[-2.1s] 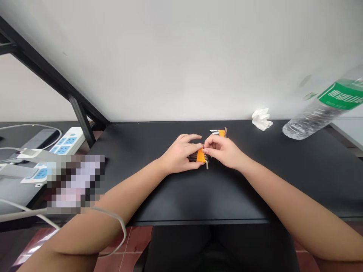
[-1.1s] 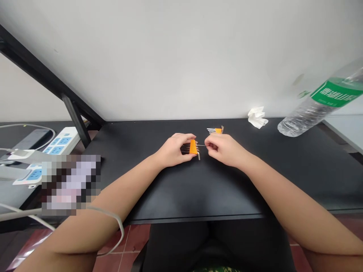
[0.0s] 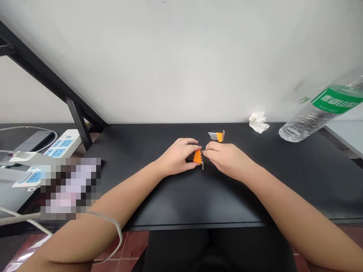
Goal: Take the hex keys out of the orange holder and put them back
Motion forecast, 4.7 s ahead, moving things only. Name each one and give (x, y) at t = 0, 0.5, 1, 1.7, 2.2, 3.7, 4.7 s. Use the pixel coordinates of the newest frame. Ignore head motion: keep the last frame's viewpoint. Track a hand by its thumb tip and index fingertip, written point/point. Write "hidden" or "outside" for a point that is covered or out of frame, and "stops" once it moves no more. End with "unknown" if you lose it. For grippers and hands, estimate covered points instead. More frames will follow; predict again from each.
orange hex key holder: (197, 156) (201, 159) (202, 159) (195, 150) (195, 149) (195, 150) (192, 146)
largest silver hex key: (202, 164) (207, 168) (209, 168) (200, 156) (200, 155) hidden (199, 156)
left hand: (198, 163)/(202, 149) (204, 168)/(207, 151) (205, 168)/(207, 151) (197, 156)/(195, 142) (198, 156)/(197, 144) (198, 155)/(196, 147) (194, 151)/(193, 141)
right hand: (211, 154)/(209, 161) (204, 153)/(207, 160) (203, 147)/(210, 159) (199, 155)/(203, 152) (200, 155)/(202, 151) (205, 152)/(199, 150) (210, 153)/(208, 152)

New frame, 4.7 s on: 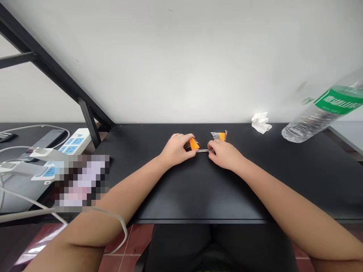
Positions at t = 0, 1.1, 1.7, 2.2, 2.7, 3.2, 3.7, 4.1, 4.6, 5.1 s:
orange hex key holder: (194, 144) (190, 141) (198, 147) (192, 144) (194, 146) (200, 148) (194, 144) (194, 144) (200, 149) (196, 148)
left hand: (196, 150)/(195, 140) (192, 147)/(191, 137) (201, 154)/(201, 142) (194, 149)/(193, 138) (198, 152)/(197, 139) (201, 155)/(202, 143) (196, 151)/(195, 138) (197, 151)/(195, 138) (202, 156)/(202, 145) (197, 154)/(198, 142)
right hand: (211, 152)/(210, 151) (210, 153)/(208, 152) (204, 147)/(205, 148) (216, 146)/(213, 146) (206, 151)/(207, 149) (207, 148)/(202, 146) (210, 148)/(208, 150) (207, 154)/(205, 153) (205, 147)/(203, 148) (215, 147)/(212, 147)

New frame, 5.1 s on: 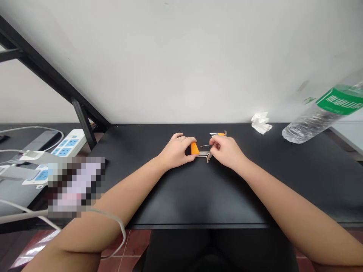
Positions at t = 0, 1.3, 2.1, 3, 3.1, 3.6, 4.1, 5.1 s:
orange hex key holder: (195, 149) (195, 151) (186, 141) (188, 145) (187, 145) (189, 146) (193, 149) (188, 145)
largest silver hex key: (201, 156) (201, 156) (201, 156) (199, 162) (199, 162) (199, 150) (199, 154) (191, 153)
smallest silver hex key: hidden (203, 144) (201, 151) hidden hidden hidden hidden hidden
left hand: (197, 155)/(197, 143) (195, 157)/(197, 145) (188, 147)/(186, 137) (189, 151)/(188, 139) (189, 151)/(188, 139) (190, 153)/(189, 141) (194, 156)/(193, 143) (189, 152)/(189, 140)
right hand: (214, 149)/(211, 148) (211, 149)/(212, 150) (207, 156)/(207, 155) (210, 160)/(209, 163) (211, 160)/(211, 163) (212, 148)/(210, 153) (207, 153)/(205, 155) (208, 154)/(207, 155)

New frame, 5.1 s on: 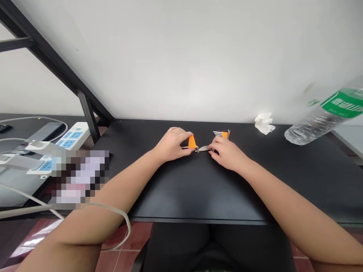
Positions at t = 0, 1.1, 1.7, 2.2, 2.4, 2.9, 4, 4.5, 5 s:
orange hex key holder: (192, 142) (193, 146) (198, 149) (192, 145) (192, 145) (193, 148) (195, 149) (199, 151) (193, 145)
largest silver hex key: (196, 149) (197, 152) (203, 155) (198, 151) (198, 151) (199, 153) (201, 155) (205, 158) (199, 151)
second-largest silver hex key: (205, 150) (203, 146) (204, 150) (187, 149) (187, 149) (187, 150) hidden hidden hidden
left hand: (193, 149)/(193, 137) (195, 152)/(195, 141) (199, 156)/(199, 145) (194, 151)/(195, 141) (194, 151)/(195, 140) (195, 153)/(196, 143) (197, 155)/(198, 144) (200, 157)/(199, 148) (195, 151)/(194, 141)
right hand: (211, 151)/(209, 152) (215, 146)/(213, 151) (208, 151)/(204, 153) (212, 150)/(210, 151) (212, 150)/(209, 151) (216, 154)/(217, 157) (212, 147)/(210, 151) (207, 153)/(200, 155) (212, 148)/(211, 152)

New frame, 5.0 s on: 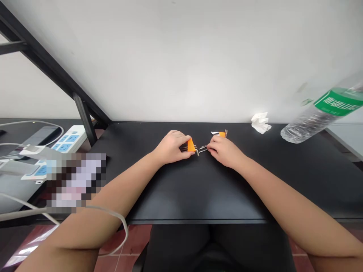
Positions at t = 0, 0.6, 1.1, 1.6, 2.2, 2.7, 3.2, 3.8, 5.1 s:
orange hex key holder: (191, 146) (195, 149) (199, 154) (191, 149) (193, 150) (193, 151) (194, 152) (195, 151) (198, 154)
largest silver hex key: (197, 152) (201, 156) (204, 160) (196, 155) (198, 156) (199, 157) (200, 159) (201, 157) (204, 162)
left hand: (193, 152)/(192, 142) (197, 157)/(196, 147) (200, 159)/(199, 152) (193, 156)/(193, 146) (195, 157)/(194, 146) (195, 158)/(195, 148) (196, 159)/(196, 150) (197, 158)/(200, 146) (200, 161)/(202, 151)
right hand: (210, 149)/(209, 152) (212, 152)/(208, 154) (207, 152)/(201, 154) (210, 148)/(207, 149) (213, 154)/(212, 157) (210, 145)/(207, 149) (210, 147)/(205, 151) (214, 147)/(207, 152) (209, 149)/(203, 154)

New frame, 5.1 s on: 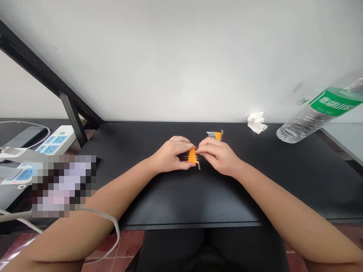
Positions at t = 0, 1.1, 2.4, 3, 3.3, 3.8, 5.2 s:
largest silver hex key: (198, 164) (192, 157) (195, 159) (198, 163) (196, 162) (197, 163) (196, 160)
left hand: (194, 164)/(197, 153) (188, 156)/(188, 148) (192, 159)/(194, 146) (194, 162)/(196, 150) (192, 161)/(194, 151) (194, 163)/(195, 153) (191, 159)/(194, 146)
right hand: (204, 152)/(197, 156) (208, 146)/(206, 148) (205, 149)/(202, 152) (203, 152)/(198, 157) (205, 151)/(201, 150) (202, 152)/(197, 153) (206, 151)/(205, 154)

